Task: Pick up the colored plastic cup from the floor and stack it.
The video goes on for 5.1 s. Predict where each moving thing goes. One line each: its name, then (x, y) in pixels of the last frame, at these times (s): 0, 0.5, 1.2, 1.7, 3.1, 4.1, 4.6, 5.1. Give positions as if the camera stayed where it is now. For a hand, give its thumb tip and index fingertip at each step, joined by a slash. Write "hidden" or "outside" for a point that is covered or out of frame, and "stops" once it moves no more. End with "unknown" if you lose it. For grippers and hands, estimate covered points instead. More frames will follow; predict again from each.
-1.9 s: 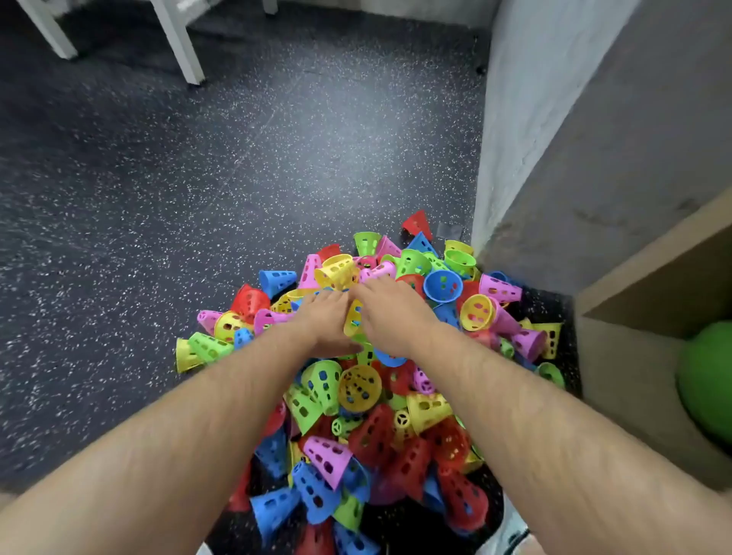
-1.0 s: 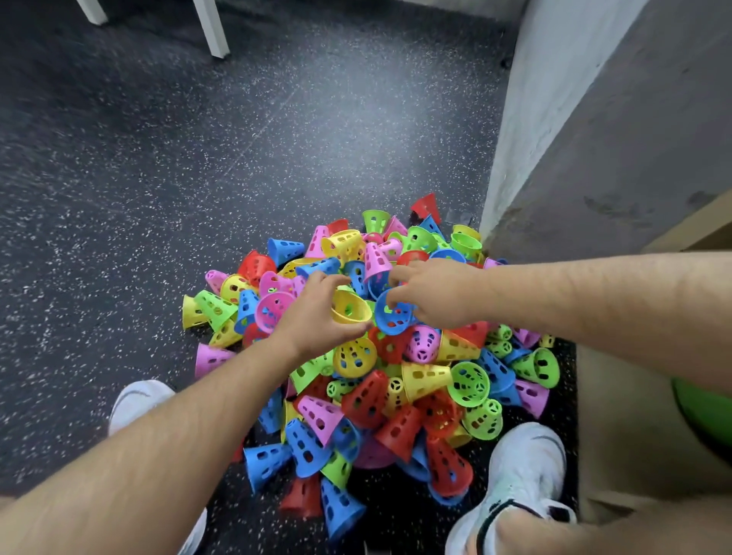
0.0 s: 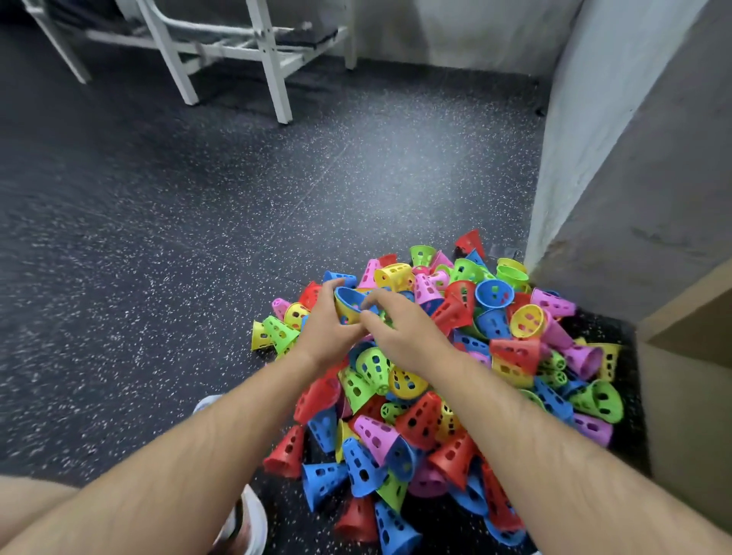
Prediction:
yellow plastic cup: (347, 310) (323, 306) (289, 333) (295, 331) (272, 354) hidden hidden hidden
blue plastic cup: (353, 301) (333, 304) (299, 326) (303, 322) hidden hidden hidden hidden
pink plastic cup: (340, 331) (340, 331) (334, 325) (321, 302) (277, 345) hidden hidden hidden
red plastic cup: hidden hidden hidden hidden (319, 322) (284, 369) (277, 369) hidden
red plastic cup: (318, 396) (318, 396) (318, 396) (318, 396) (318, 396) (311, 393) (298, 356) (268, 397)
left hand: (366, 322)/(352, 284) (353, 334)/(341, 289) (315, 350)/(305, 310) (325, 340)/(305, 301) (300, 365)/(281, 329) (301, 391)/(283, 353) (303, 391)/(285, 354) (278, 423)/(264, 383)
right hand: (366, 312)/(361, 313) (366, 312)/(357, 298) (344, 344)/(344, 337) (337, 314)/(335, 314) (330, 327)/(336, 328) (311, 368)/(318, 379) (308, 346)/(309, 345) (294, 416)/(291, 416)

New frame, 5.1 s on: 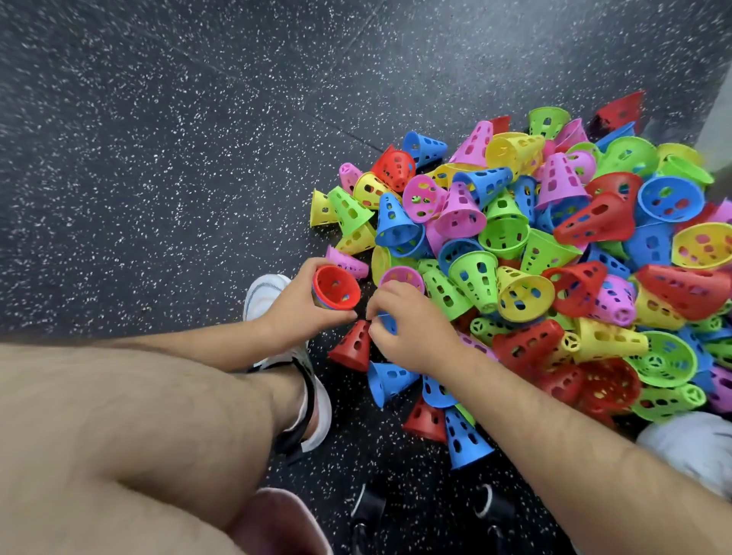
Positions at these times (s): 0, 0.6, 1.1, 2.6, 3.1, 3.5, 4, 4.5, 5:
red plastic cup: (336, 287) (332, 306) (333, 307) hidden hidden hidden hidden hidden hidden
red plastic cup: (352, 347) (352, 342) (385, 319) (352, 307) (357, 304) hidden hidden hidden hidden
nested pink and yellow cups: (401, 281) (401, 281) (401, 281) (401, 280) (393, 263) (351, 295) (343, 302) (347, 304) hidden
blue plastic cup: (387, 324) (387, 324) (387, 324) (387, 324) (387, 324) (387, 324) (373, 324) (386, 296) (350, 316)
left hand: (352, 321)/(335, 273) (343, 342)/(332, 288) (340, 344)/(335, 288) (367, 338)/(351, 290) (375, 334)/(359, 285) (367, 326)/(350, 282) (358, 333)/(340, 291) (359, 338)/(344, 292) (359, 353)/(350, 305)
right hand: (377, 321)/(372, 320) (365, 362)/(363, 342) (371, 340)/(392, 304) (396, 298)/(401, 310) (414, 272)/(413, 270) (376, 298)/(367, 282) (381, 314)/(385, 316) (404, 291)/(403, 293) (371, 335)/(370, 309)

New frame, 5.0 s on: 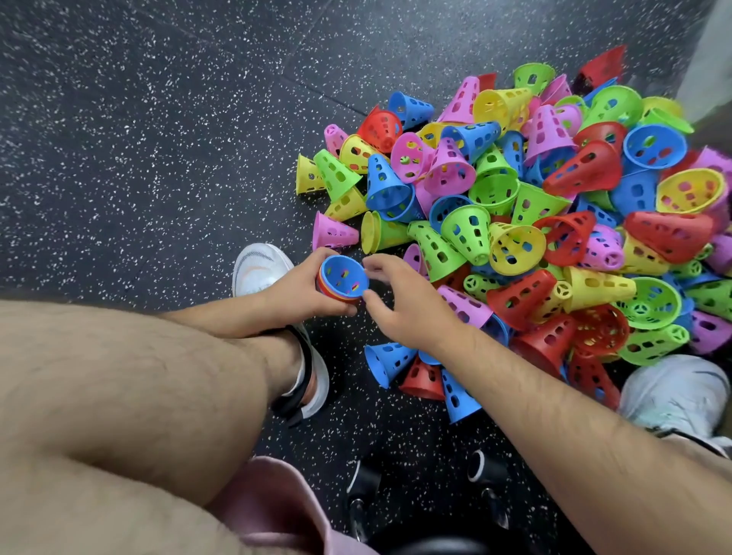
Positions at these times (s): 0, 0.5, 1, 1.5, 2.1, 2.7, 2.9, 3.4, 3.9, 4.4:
blue plastic cup: (343, 277) (350, 298) (344, 281) (341, 285) hidden hidden hidden hidden hidden hidden
blue plastic cup: (388, 362) (377, 363) (392, 292) (359, 274) (364, 306) (364, 305) (362, 301) (358, 289) hidden hidden
yellow plastic cup: (408, 311) (408, 311) (408, 311) (408, 311) (408, 311) (411, 308) (401, 294) (408, 254) (378, 272) (424, 231)
left hand: (354, 314)/(343, 268) (347, 332)/(351, 285) (347, 317)/(341, 276) (350, 321)/(344, 276) (363, 345)/(365, 297) (362, 344)/(363, 299) (362, 340)/(362, 296) (361, 326)/(360, 283) (384, 313)/(377, 265) (427, 274)/(422, 228)
right hand: (366, 293)/(363, 268) (391, 367)/(363, 370) (402, 302)/(406, 303) (377, 285)/(373, 278) (422, 326)/(410, 319) (435, 333)/(425, 320) (414, 313)/(421, 307) (425, 263)/(423, 270) (415, 279)/(415, 265) (463, 219)/(479, 181)

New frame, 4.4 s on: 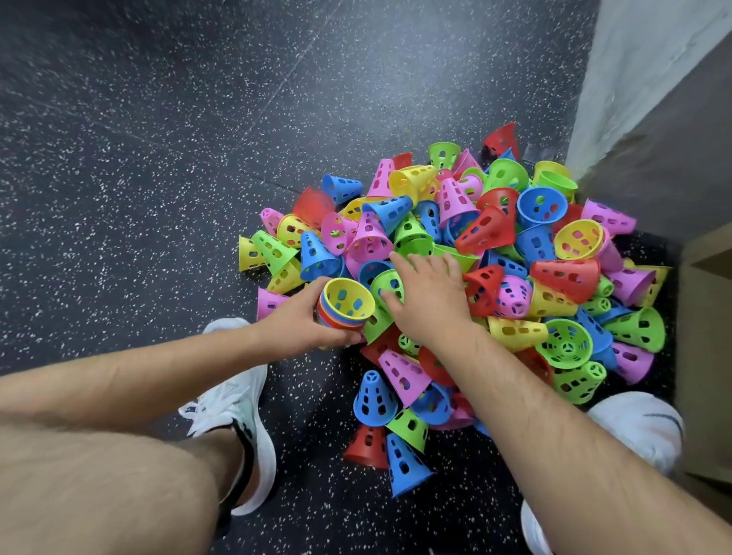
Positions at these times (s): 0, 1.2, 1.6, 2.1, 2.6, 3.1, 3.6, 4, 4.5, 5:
green plastic cup: (389, 287) (329, 283) (358, 290) (362, 293) (351, 283) hidden hidden hidden hidden hidden
yellow plastic cup: (440, 300) (440, 300) (421, 294) (411, 281) (393, 242) (339, 267) (342, 256) (360, 260) (349, 249) hidden
blue plastic cup: (388, 213) (388, 213) (388, 213) (388, 213) (388, 213) (388, 213) (385, 210) (399, 210) (415, 198) (348, 256)
left hand: (355, 341)/(348, 297) (348, 316)/(331, 280) (373, 327)/(358, 287) (374, 332)/(361, 293) (367, 320)/(350, 278) (356, 296)/(334, 256) (355, 280)/(337, 242) (367, 290)/(353, 247) (358, 286)/(344, 240) (356, 291)/(340, 252)
right hand: (383, 286)/(395, 249) (350, 289)/(348, 279) (433, 284)/(424, 277) (399, 294)/(424, 275) (413, 252)/(411, 249) (360, 239)/(359, 234) (368, 230)/(370, 216) (392, 237)/(413, 205) (402, 204)/(439, 188) (340, 255)/(350, 233)

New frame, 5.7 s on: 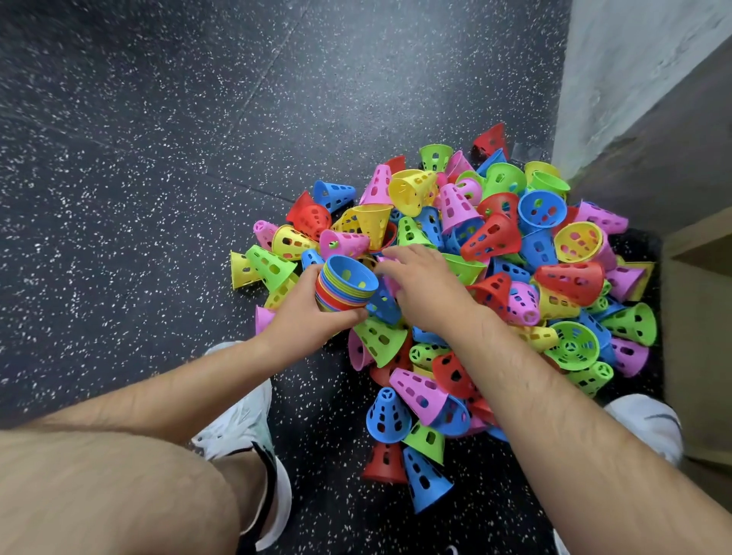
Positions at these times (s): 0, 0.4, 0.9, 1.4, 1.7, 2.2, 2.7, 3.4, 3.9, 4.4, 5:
pink plastic cup: (388, 272) (411, 242) (369, 274) (401, 281) (400, 281) hidden hidden hidden hidden hidden hidden
green plastic cup: (464, 268) (464, 268) (464, 268) (452, 278) (444, 254) (392, 269) (458, 236) (474, 272) (474, 262) hidden hidden
red plastic cup: (492, 293) (492, 293) (492, 293) (492, 293) (492, 293) (492, 293) (492, 293) (495, 294) (494, 230) (474, 244) (463, 245)
red plastic cup: (492, 238) (492, 238) (492, 238) (492, 238) (492, 238) (492, 238) (492, 238) (492, 238) (492, 238) (492, 238) (520, 202)
left hand: (369, 314)/(345, 277) (371, 317)/(348, 279) (381, 316)/(361, 274) (404, 327)/(387, 279) (402, 327)/(385, 280) (403, 314)/(385, 274) (455, 298)/(444, 239) (478, 329)/(461, 269) (486, 313)/(461, 266) (492, 299)/(463, 250) (471, 297)/(451, 252)
right hand: (404, 287)/(373, 268) (421, 250)/(423, 249) (388, 276)/(385, 273) (454, 274)/(456, 262) (450, 258)/(445, 256) (408, 280)/(396, 266) (522, 227)/(512, 218) (523, 299)/(497, 292) (522, 227)/(509, 223) (523, 234)/(527, 227) (538, 198)/(537, 206)

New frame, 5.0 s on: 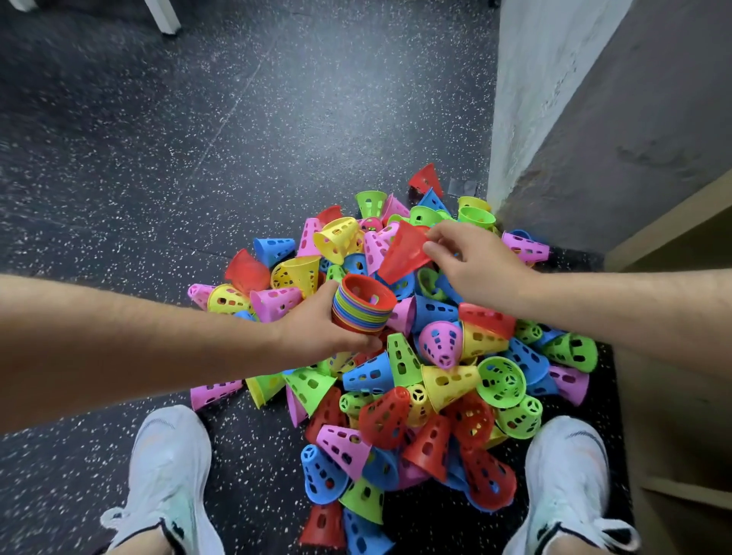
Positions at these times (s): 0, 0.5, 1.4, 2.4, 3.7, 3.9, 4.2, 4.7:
red plastic cup: (405, 252) (388, 321) (379, 342) (375, 325) hidden hidden hidden hidden
pink plastic cup: (440, 343) (440, 343) (434, 331) (403, 297) (365, 267) (362, 266) (357, 266) (359, 284)
pink plastic cup: (376, 249) (376, 249) (376, 249) (376, 249) (376, 249) (376, 249) (381, 232) (383, 258)
left hand: (375, 347)/(358, 301) (398, 383)/(380, 331) (385, 404)/(368, 345) (383, 394)/(369, 329) (374, 321)/(365, 278) (372, 318)/(364, 277) (368, 321)/(354, 275) (372, 338)/(366, 291)
right hand: (425, 245)/(428, 252) (420, 323)/(413, 309) (445, 331)/(442, 313) (402, 301)/(428, 270) (408, 271)/(389, 263) (404, 272)/(383, 260) (400, 249)/(395, 216) (390, 260)/(400, 237)

